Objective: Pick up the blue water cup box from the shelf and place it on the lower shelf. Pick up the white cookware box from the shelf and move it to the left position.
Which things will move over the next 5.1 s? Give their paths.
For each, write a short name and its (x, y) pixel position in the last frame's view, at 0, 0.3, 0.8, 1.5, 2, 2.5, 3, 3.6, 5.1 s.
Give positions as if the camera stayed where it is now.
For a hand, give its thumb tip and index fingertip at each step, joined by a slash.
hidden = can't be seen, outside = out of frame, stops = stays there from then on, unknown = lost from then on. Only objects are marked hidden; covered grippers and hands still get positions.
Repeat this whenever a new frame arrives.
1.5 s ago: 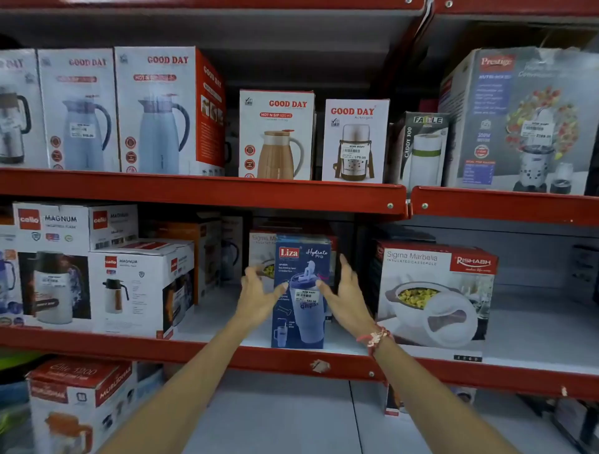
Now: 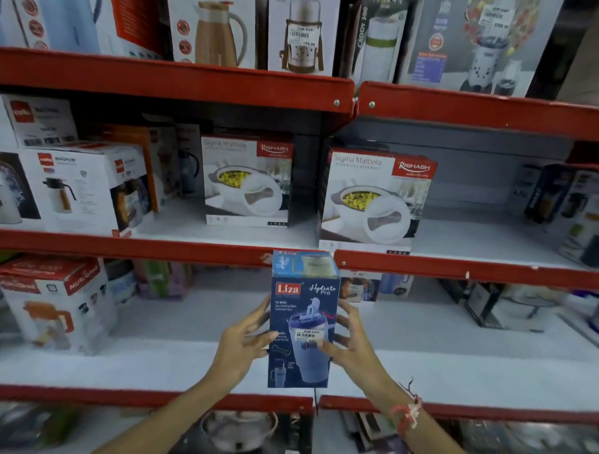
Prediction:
blue Liza water cup box: (301, 326) (303, 333) (296, 345) (297, 323) (297, 323) (297, 323) (297, 323) (297, 323) (295, 344)
white Rishabh casserole box: (374, 201) (374, 201) (374, 201) (374, 201) (371, 203) (363, 189) (308, 199) (245, 188) (239, 193)
left hand: (276, 337)/(269, 299) (287, 347)/(275, 319) (276, 359)/(267, 333) (312, 231)/(303, 213) (333, 202)/(322, 187) (310, 191)/(309, 169) (239, 202)/(234, 175) (196, 189)/(185, 172) (280, 351)/(269, 330)
right hand: (314, 340)/(330, 302) (315, 353)/(329, 326) (303, 358)/(319, 339) (379, 233)/(380, 218) (403, 198)/(415, 190) (406, 188)/(423, 166) (373, 199)/(388, 169) (288, 193)/(299, 173) (304, 352)/(319, 329)

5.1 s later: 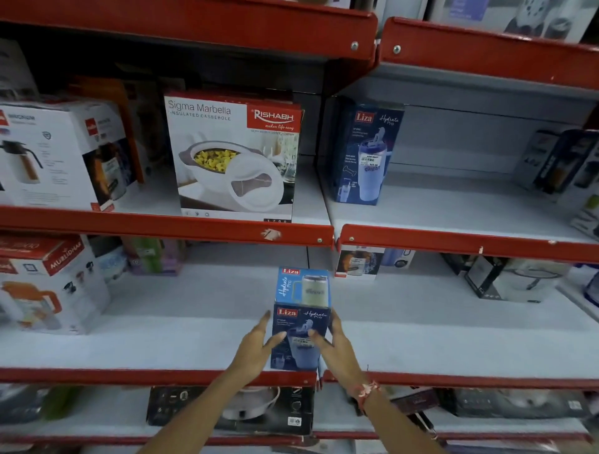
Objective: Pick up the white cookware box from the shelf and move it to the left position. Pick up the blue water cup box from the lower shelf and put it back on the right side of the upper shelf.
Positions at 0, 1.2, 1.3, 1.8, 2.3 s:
blue Liza water cup box: (300, 324) (429, 167) (426, 172) (403, 160) (386, 166)
left hand: (285, 331)/(272, 309) (371, 154)/(368, 115) (371, 157)/(366, 120) (368, 163)/(361, 133) (360, 159)/(352, 143)
right hand: (309, 331)/(325, 307) (472, 144)/(482, 98) (471, 150)/(475, 106) (424, 158)/(434, 129) (407, 157)/(408, 146)

